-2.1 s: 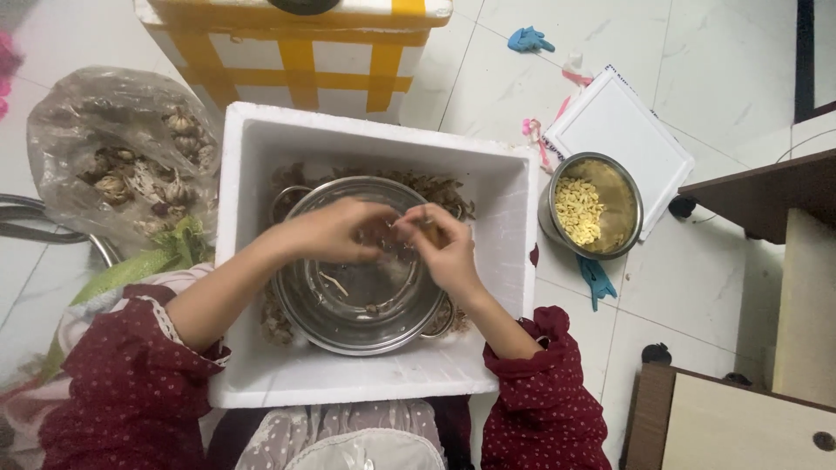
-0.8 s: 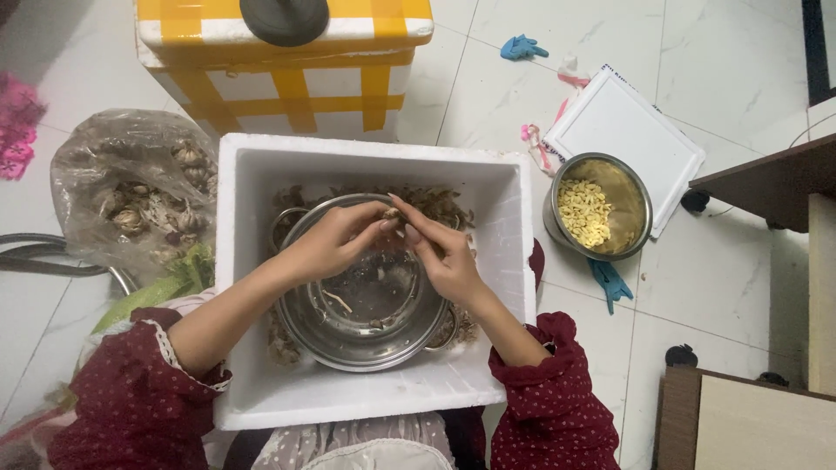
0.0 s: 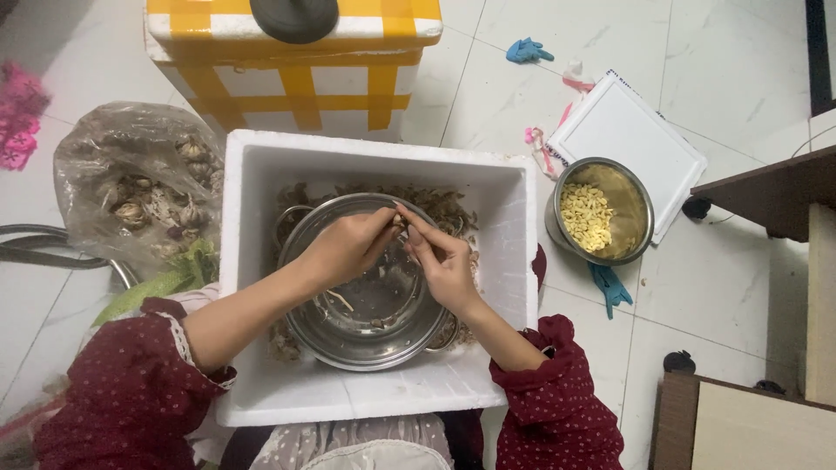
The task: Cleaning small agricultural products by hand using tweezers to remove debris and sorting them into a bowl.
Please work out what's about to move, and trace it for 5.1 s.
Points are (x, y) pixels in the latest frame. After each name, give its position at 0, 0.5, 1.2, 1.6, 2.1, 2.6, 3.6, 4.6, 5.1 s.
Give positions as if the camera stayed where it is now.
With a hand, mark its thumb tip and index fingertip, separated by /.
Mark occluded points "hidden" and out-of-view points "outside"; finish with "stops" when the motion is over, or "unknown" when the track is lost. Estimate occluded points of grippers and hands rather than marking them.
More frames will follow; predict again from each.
left hand: (391, 229)/(396, 221) (391, 231)/(403, 225) (385, 239)/(406, 231) (386, 238)/(409, 235) (389, 239)/(405, 245) (387, 239)/(408, 244) (396, 231)/(407, 213) (384, 225)/(398, 199) (386, 226)/(396, 202)
right hand: (413, 231)/(401, 205) (420, 227)/(403, 205) (424, 233)/(403, 213) (425, 233)/(401, 215) (424, 234)/(402, 214) (423, 231)/(403, 210) (428, 226)/(414, 201) (418, 233)/(424, 214) (410, 238)/(401, 203)

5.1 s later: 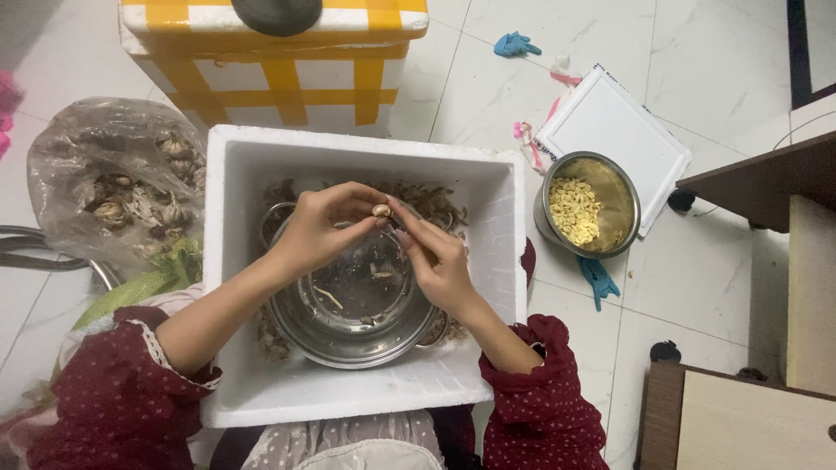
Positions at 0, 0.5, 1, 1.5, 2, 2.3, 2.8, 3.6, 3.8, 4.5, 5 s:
small wooden-handled peeling tool: (396, 226) (396, 228) (427, 211) (394, 226) (393, 225) (388, 227) (390, 228) (394, 229) (398, 229) (449, 215) (394, 227)
left hand: (375, 221)/(386, 196) (378, 225)/(385, 206) (377, 228)/(385, 207) (374, 223)/(384, 202) (377, 220)/(382, 197) (379, 222)/(376, 205) (377, 223)/(370, 217) (386, 221)/(384, 212) (387, 222)/(386, 213) (380, 225)/(383, 210) (382, 224)/(388, 206)
right hand: (401, 233)/(390, 197) (405, 233)/(391, 204) (437, 213)/(427, 186) (405, 234)/(391, 205) (402, 233)/(389, 203) (397, 237)/(383, 203) (395, 239)/(381, 212) (408, 232)/(394, 208) (412, 232)/(399, 206) (461, 208)/(454, 177) (406, 239)/(395, 207)

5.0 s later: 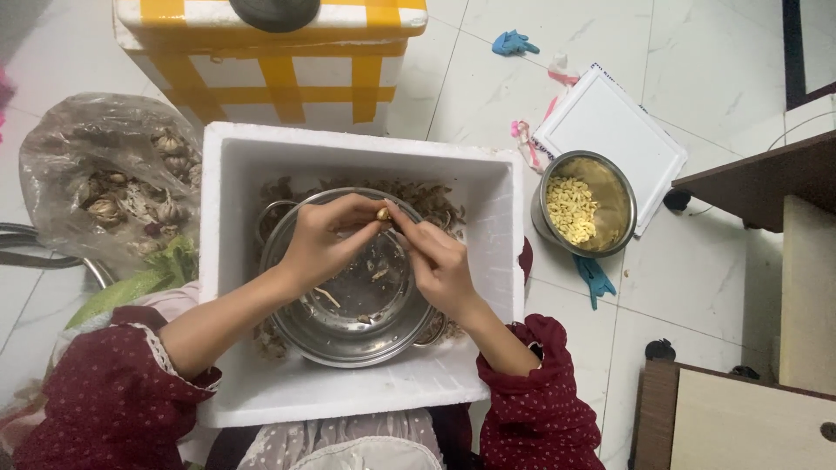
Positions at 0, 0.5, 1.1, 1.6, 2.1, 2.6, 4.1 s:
small wooden-handled peeling tool: (392, 226) (392, 227) (404, 227) (410, 218) (395, 225) stops
right hand: (404, 238)/(394, 207) (404, 238)/(391, 211) (416, 230)/(403, 203) (420, 224)/(410, 195) (403, 235)/(395, 199) (403, 231)/(394, 202) (411, 224)/(393, 205)

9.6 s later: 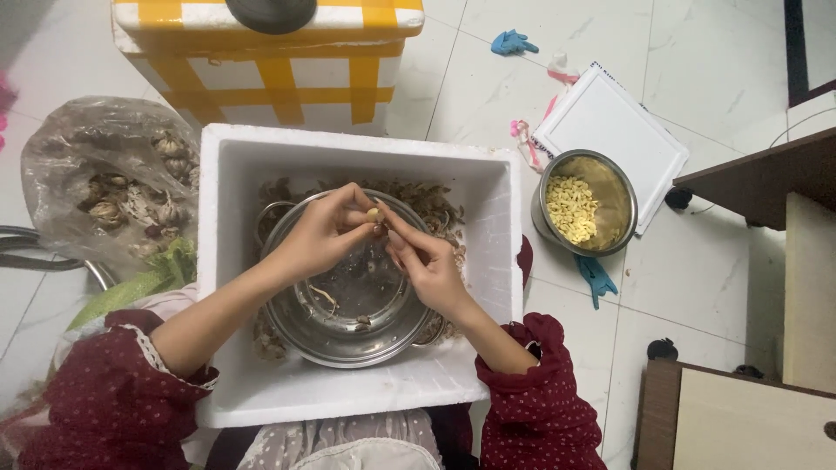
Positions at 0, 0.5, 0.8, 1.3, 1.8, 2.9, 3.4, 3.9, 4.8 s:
left hand: (372, 229)/(377, 211) (374, 230)/(375, 216) (375, 228)/(376, 216) (372, 230)/(378, 217) (379, 234)/(385, 222) (378, 236)/(390, 226) (382, 239)/(394, 235) (373, 216)/(376, 206) (369, 203)/(368, 196)
right hand: (396, 235)/(383, 201) (394, 236)/(379, 207) (394, 235)/(381, 206) (396, 234)/(381, 209) (407, 227)/(392, 206) (397, 236)/(381, 207) (402, 238)/(388, 219) (400, 238)/(384, 215) (393, 240)/(379, 210)

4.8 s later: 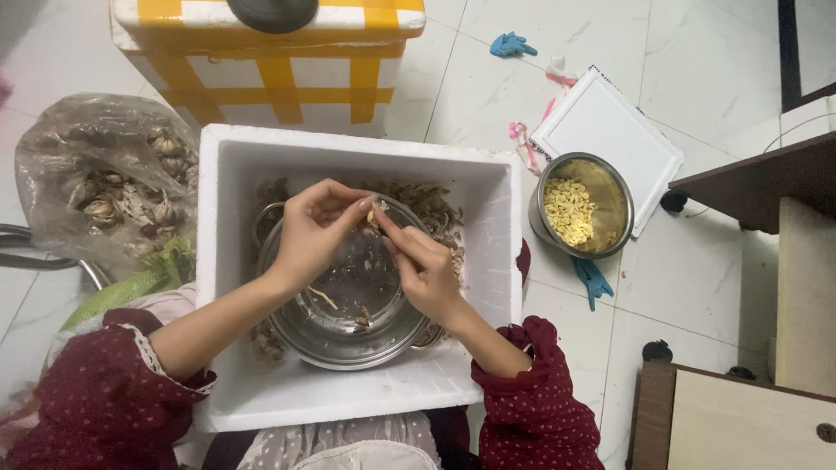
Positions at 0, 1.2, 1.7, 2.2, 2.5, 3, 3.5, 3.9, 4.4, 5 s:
small wooden-handled peeling tool: (380, 231) (396, 221) (389, 227) hidden hidden hidden hidden (390, 227) stops
left hand: (368, 204)/(368, 197) (375, 207)/(381, 187) (369, 199)/(370, 199) (365, 198)/(352, 185) (369, 203)/(352, 188) (366, 205)/(348, 187) (361, 206)/(339, 189) (361, 186)/(370, 182) (367, 220)/(365, 211) (370, 217)/(374, 211)
right hand: (392, 241)/(378, 211) (409, 227)/(397, 200) (396, 238)/(388, 209) (391, 240)/(371, 220) (392, 240)/(369, 225) (396, 243)/(365, 231) (389, 245)/(370, 228) (398, 231)/(384, 206) (392, 237)/(373, 212) (403, 225)/(390, 206)

